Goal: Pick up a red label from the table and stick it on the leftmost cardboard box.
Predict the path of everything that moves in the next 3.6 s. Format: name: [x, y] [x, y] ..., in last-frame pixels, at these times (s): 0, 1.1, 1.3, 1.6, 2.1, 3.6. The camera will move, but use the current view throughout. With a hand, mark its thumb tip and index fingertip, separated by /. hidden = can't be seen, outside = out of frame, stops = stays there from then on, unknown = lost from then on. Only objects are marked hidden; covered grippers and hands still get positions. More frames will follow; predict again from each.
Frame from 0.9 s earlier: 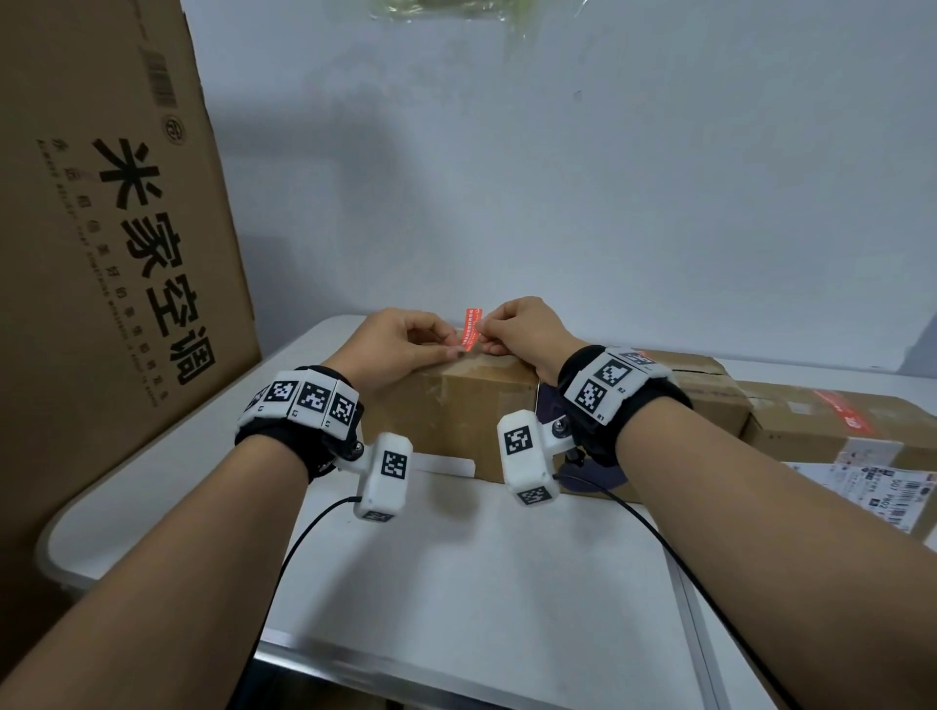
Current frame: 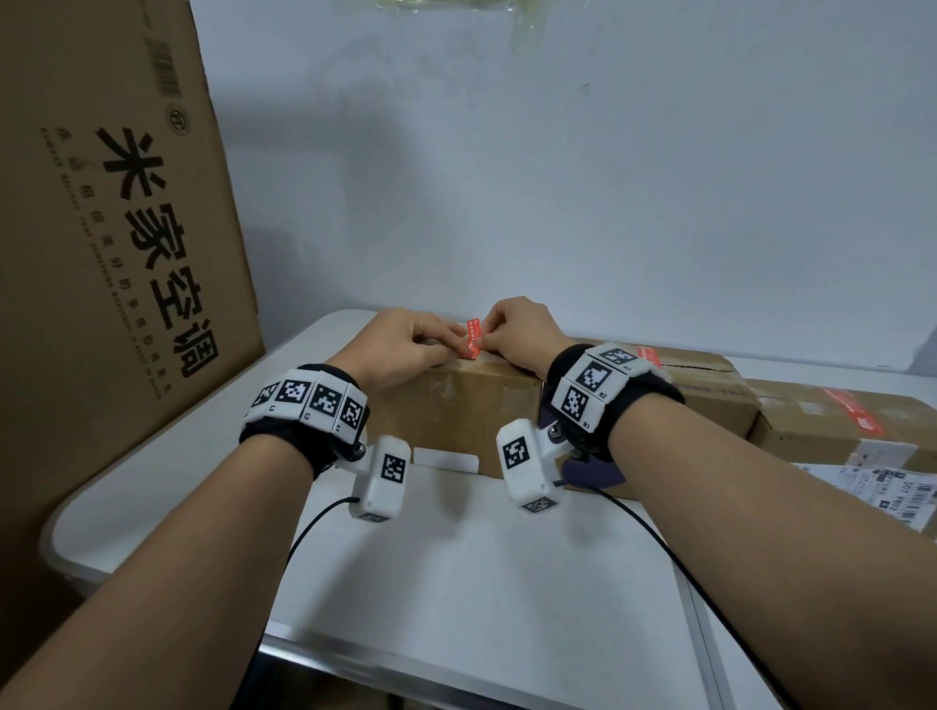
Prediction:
left hand: [446, 355]/[474, 349] [438, 340]/[470, 340] [448, 337]/[477, 333] [457, 336]/[475, 327] [441, 336]/[462, 325] [419, 363]/[462, 359]
right hand: [477, 339]/[480, 336] [513, 328]/[505, 331] [512, 326]/[504, 331] [511, 327]/[501, 332] [501, 342]/[475, 347] [515, 367]/[484, 374]

